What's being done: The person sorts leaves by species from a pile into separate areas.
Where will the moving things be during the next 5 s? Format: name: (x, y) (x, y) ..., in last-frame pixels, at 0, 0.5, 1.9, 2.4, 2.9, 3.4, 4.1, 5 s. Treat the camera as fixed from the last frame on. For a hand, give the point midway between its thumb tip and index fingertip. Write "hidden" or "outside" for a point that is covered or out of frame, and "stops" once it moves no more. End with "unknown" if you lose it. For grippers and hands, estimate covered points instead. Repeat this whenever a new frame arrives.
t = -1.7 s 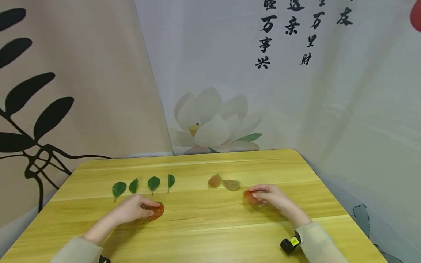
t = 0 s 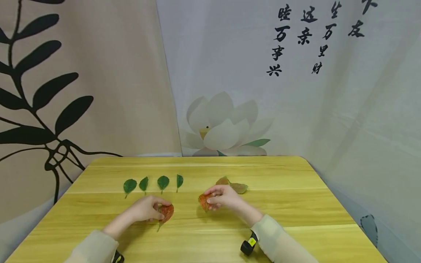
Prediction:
red-orange leaf: (205, 202) (190, 208) (183, 213) (183, 211) (185, 208) stops
left hand: (165, 210) (165, 211) (166, 210) (166, 206) (186, 193) (228, 184) (224, 186) (222, 179)
right hand: (201, 197) (186, 205) (181, 211) (181, 206) (213, 191) (239, 187) (241, 189) (241, 180)

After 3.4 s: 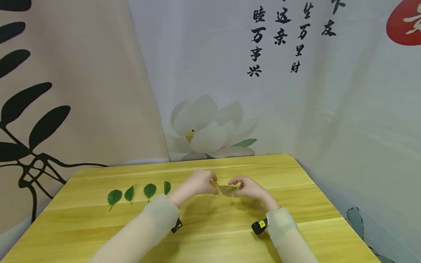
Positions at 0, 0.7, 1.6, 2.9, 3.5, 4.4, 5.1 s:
round red leaf with pale underside: (214, 183) (213, 181) (212, 178) (215, 171) (215, 171) (200, 186) (196, 210)
red leaf with tan underside: (228, 190) (228, 191) (232, 184) (237, 183) stops
left hand: (214, 187) (211, 189) (209, 182) (212, 177) (208, 176) (198, 180) (194, 204)
right hand: (226, 190) (229, 191) (229, 182) stops

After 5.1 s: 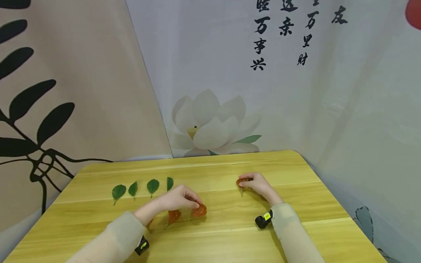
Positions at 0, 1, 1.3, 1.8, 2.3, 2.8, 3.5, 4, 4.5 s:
red leaf with tan underside: (241, 183) (242, 183) (242, 183) (241, 183) (240, 186) (231, 196) (218, 211) (217, 212) (214, 211)
left hand: (197, 205) (193, 212) stops
right hand: (235, 180) (235, 180) (235, 180) (235, 180) (234, 182) (225, 193) (212, 206) (211, 211) (208, 210)

